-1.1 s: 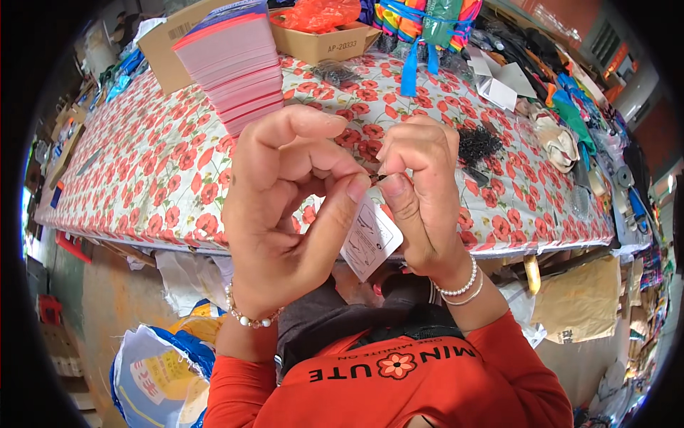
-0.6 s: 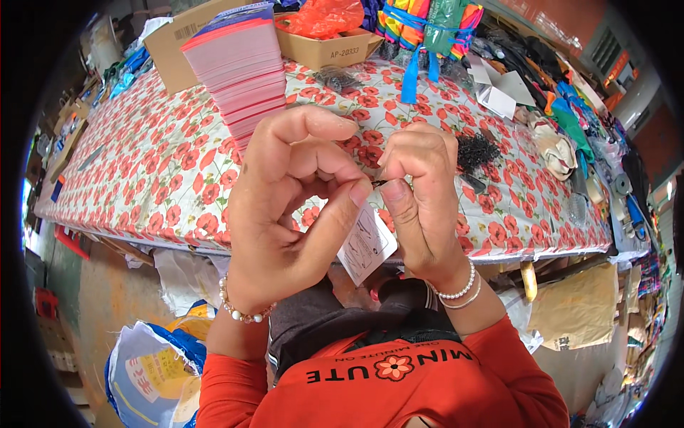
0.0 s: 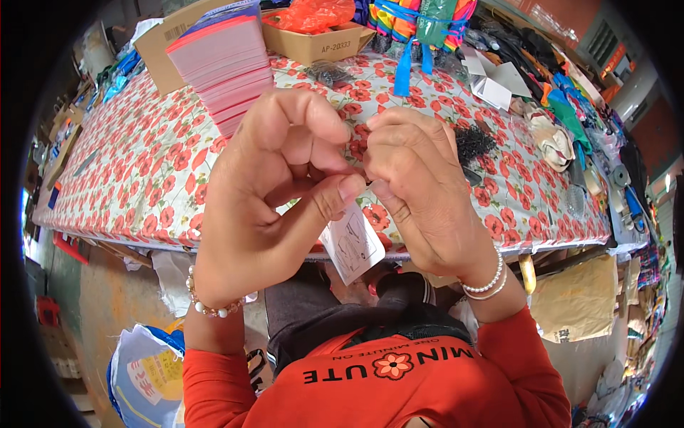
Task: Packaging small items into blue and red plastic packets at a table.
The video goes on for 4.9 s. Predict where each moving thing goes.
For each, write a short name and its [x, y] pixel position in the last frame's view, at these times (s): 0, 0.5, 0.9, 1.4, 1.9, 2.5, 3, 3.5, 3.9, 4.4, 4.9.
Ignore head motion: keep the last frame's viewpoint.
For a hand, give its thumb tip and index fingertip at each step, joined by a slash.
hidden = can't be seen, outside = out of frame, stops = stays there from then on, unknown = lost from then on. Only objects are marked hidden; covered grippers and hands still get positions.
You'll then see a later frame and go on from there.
blue and red printed card with white back: [352, 242] [344, 237] [149, 355] hidden hidden hidden hidden hidden hidden hidden hidden
small black elastic loop: [367, 182] [338, 162] hidden hidden hidden hidden hidden hidden hidden hidden hidden
small bunch of blue and red cards: [216, 21] [216, 21] [216, 21] [216, 21] [216, 21] [216, 21] [216, 21] [216, 21] [244, 18] outside [438, 121]
left hand: [351, 187]/[334, 122] [320, 171]/[311, 127] [115, 385]/[110, 371] [142, 372]/[143, 370] [226, 284]/[239, 259] [413, 129]/[409, 125] [419, 110]/[416, 117] outside [223, 2]/[217, 10] outside [400, 23]/[394, 21]
right hand: [372, 189]/[365, 172] [359, 177]/[343, 155] [398, 124]/[386, 119] [398, 123]/[388, 103] [443, 140]/[443, 137] [456, 145]/[454, 142] [445, 107]/[436, 98] [488, 92]/[482, 96] [468, 112]/[462, 115] [426, 122]/[425, 117] [473, 120]/[461, 106]

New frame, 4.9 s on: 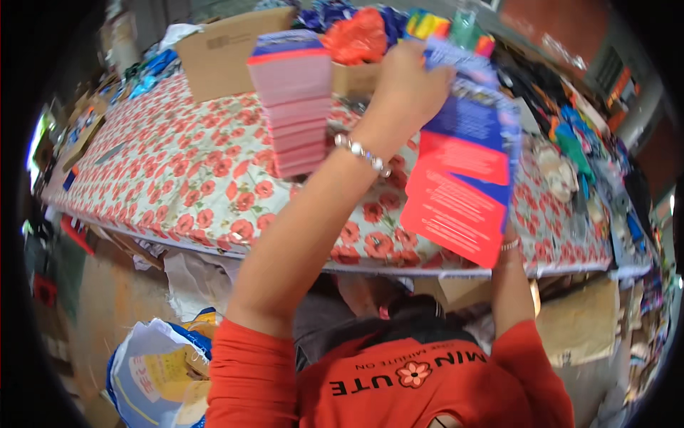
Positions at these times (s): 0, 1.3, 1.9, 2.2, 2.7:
small bunch of blue and red cards: [465, 160] [417, 221] stops
left hand: [441, 74]/[435, 71] [389, 171]/[386, 134] [381, 169]/[382, 132] [379, 168]/[381, 132] [389, 147]/[389, 114]
right hand: [490, 158]/[481, 145] [409, 129]/[409, 122] [410, 127]/[409, 122] [406, 132]/[406, 126] [419, 134]/[415, 125]

